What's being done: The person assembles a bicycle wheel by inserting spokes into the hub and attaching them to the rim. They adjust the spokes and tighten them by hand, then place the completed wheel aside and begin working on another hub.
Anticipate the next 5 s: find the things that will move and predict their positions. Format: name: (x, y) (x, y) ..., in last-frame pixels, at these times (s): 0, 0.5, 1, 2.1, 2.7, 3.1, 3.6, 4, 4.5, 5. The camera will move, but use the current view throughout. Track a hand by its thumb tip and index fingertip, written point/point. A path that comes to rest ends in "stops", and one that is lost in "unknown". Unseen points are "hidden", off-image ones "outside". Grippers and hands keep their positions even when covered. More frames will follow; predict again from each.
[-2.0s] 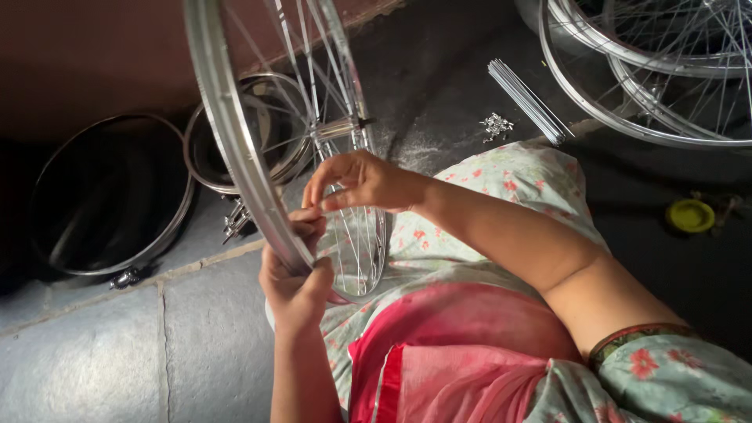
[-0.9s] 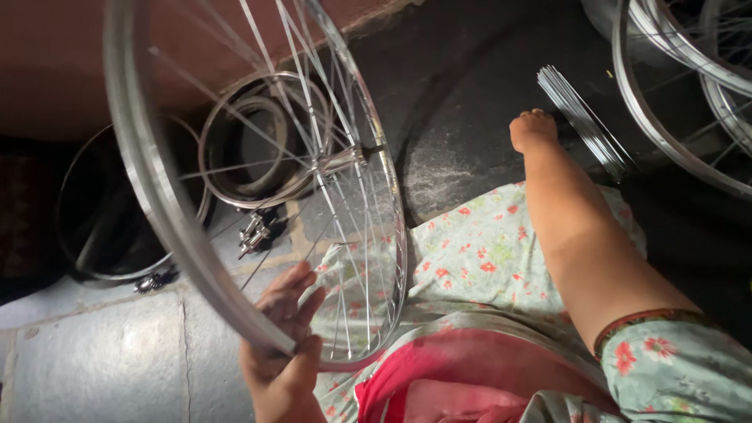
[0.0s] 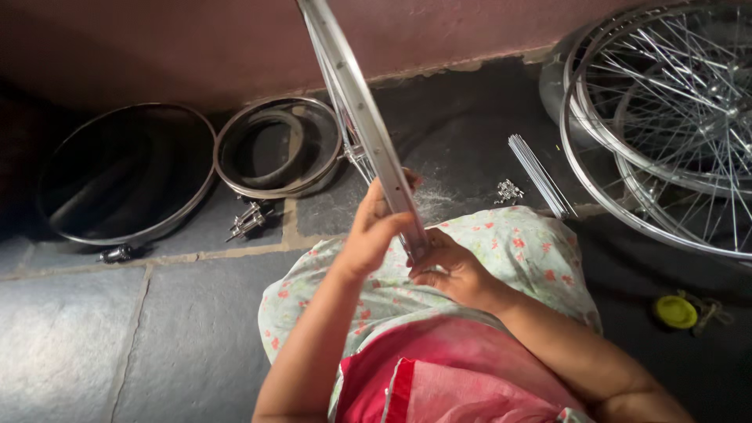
left hand: (406, 220)/(409, 179) (403, 191)/(411, 188) (414, 195)/(420, 195) (406, 190)/(414, 181) (407, 192)/(414, 185) (413, 189)/(420, 183) (411, 189)/(419, 182) (407, 194)/(414, 185) (406, 195)/(418, 190) (409, 191)/(421, 194)
right hand: (412, 287)/(411, 279) (418, 294)/(418, 285) (440, 282)/(438, 276) (418, 193)/(414, 185) (422, 196)/(419, 186) (431, 192)/(429, 187) (422, 194)/(419, 186) (421, 207)/(417, 192) (434, 222)/(420, 193) (431, 233)/(445, 197)

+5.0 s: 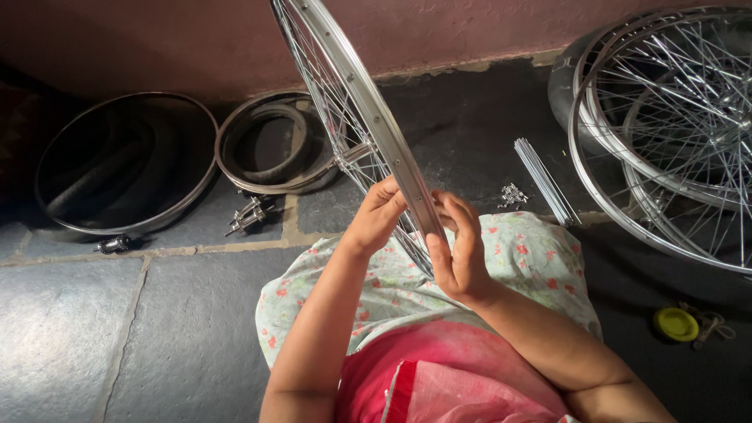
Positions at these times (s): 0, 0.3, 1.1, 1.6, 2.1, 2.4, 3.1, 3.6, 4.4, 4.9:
silver spoked bicycle wheel: (362, 146) (362, 144) (363, 148) (359, 148) (358, 144) (336, 148) (341, 151) (344, 150) stops
left hand: (412, 192)/(424, 196) (410, 198)/(418, 192) (406, 209)/(414, 194) (403, 205)/(411, 198) (390, 203)/(405, 185) (376, 233)/(346, 183) (281, 278)/(270, 233) (290, 272)/(284, 231) (304, 276)/(299, 235) (296, 275)/(286, 237)
right hand: (434, 237)/(450, 201) (466, 240)/(472, 203) (446, 224)/(446, 205) (443, 227)/(442, 207) (431, 243)/(431, 216) (413, 261)/(411, 236) (418, 256)/(414, 235) (407, 142)/(412, 133) (346, 200)/(315, 200) (342, 216)/(308, 226)

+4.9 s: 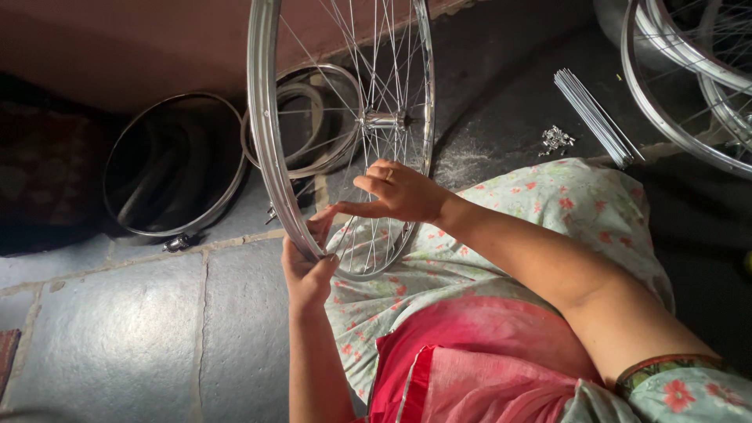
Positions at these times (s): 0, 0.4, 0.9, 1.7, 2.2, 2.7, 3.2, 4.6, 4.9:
left hand: (332, 257)/(316, 222) (329, 258)/(315, 222) (330, 260)/(315, 226) (335, 254)/(322, 218) (339, 256)/(323, 218) (355, 261)/(348, 220) (351, 261)/(342, 223) (337, 233)/(318, 172) (332, 256)/(309, 192)
right hand: (368, 192)/(334, 209) (427, 28)/outside (382, 98)/(383, 91) (369, 143)/(347, 128) (358, 160)/(327, 152) (375, 124)/(391, 122) (358, 121)/(358, 118) (535, 118)/(535, 113) (554, 140)/(554, 143)

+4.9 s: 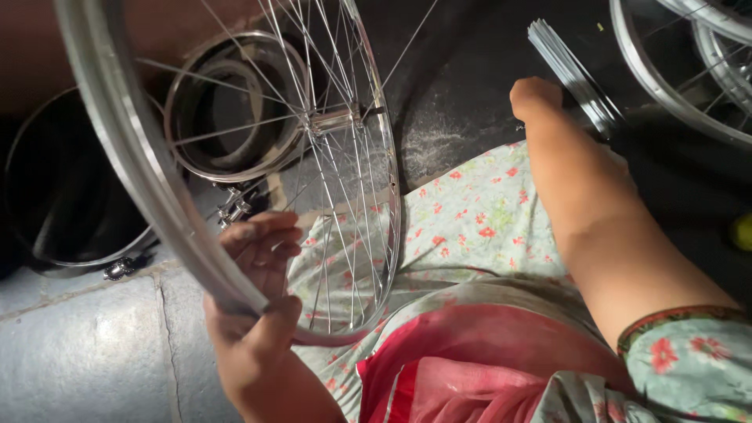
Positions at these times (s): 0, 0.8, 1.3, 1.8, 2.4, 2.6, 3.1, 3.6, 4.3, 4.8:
silver spoked bicycle wheel: (288, 127) (281, 132) (300, 120) (321, 104) (334, 100) (341, 96) (322, 117) (321, 120) stops
left hand: (294, 304)/(251, 229) (295, 327)/(250, 248) (319, 261)/(300, 225) (425, 198)/(406, 180) (415, 176)/(425, 167) (408, 161)/(418, 160) (415, 163)/(427, 157) (413, 154)/(424, 142) stops
right hand: (525, 97)/(524, 99) (523, 110)/(521, 108) (455, 130)/(453, 132) (418, 276)/(413, 272) (430, 266)/(425, 264) (437, 265)/(431, 262) (495, 188)/(491, 180) (444, 162)/(443, 158) (441, 164)/(430, 162) (434, 167)/(425, 163)

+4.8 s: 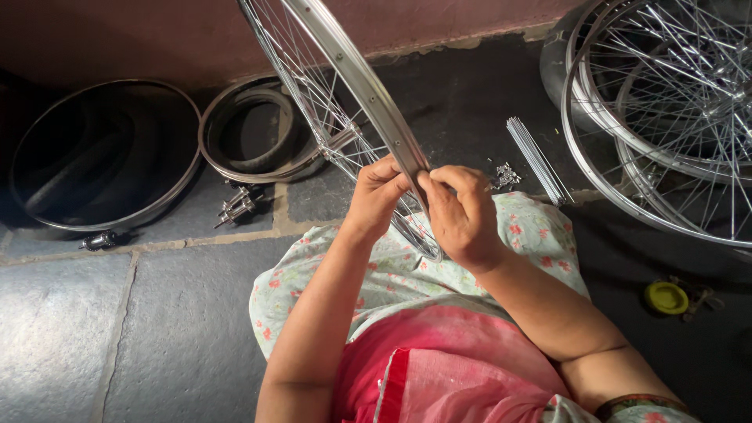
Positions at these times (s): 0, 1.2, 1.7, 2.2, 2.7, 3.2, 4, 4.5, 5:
silver spoked bicycle wheel: (348, 134) (340, 135) (344, 138) (336, 138) (342, 133) (322, 133) (354, 117) (383, 91) (353, 122)
left hand: (412, 178)/(419, 173) (400, 205)/(408, 204) (396, 203)/(409, 204) (395, 204)/(406, 206) (395, 201)/(413, 195) (371, 230)/(349, 181) (284, 219)/(280, 144) (322, 183)/(341, 115) (296, 223)/(293, 155)
right hand: (428, 183)/(424, 173) (461, 216)/(450, 180) (445, 164)/(430, 145) (431, 165)/(418, 149) (421, 166)/(412, 151) (400, 183)/(394, 166) (377, 204)/(356, 194) (382, 127)/(370, 107) (349, 131)/(316, 100)

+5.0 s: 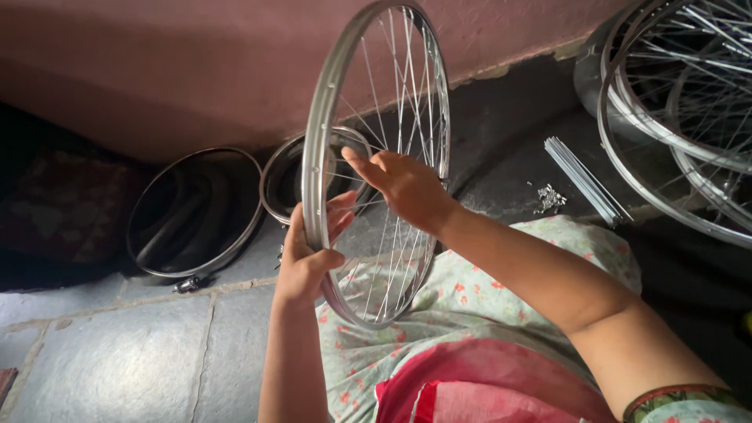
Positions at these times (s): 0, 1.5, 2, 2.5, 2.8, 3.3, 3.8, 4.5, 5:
silver spoked bicycle wheel: (382, 167) (384, 173) (387, 174) (377, 177) (362, 181) (344, 183) (354, 178) (374, 162) (384, 166)
left hand: (338, 263)/(332, 202) (363, 300)/(344, 257) (375, 278)/(322, 241) (340, 260)/(333, 206) (343, 300)/(325, 246) (327, 322)/(303, 269) (341, 323)/(321, 266) (445, 247)/(419, 202) (429, 208)/(435, 203)
right hand: (381, 175)/(349, 152) (388, 159)/(385, 153) (371, 185)/(368, 182) (430, 163)/(426, 158) (526, 170)/(525, 169) (538, 193)/(540, 193) (528, 197)/(524, 192) (444, 321)/(442, 312) (452, 309)/(452, 301)

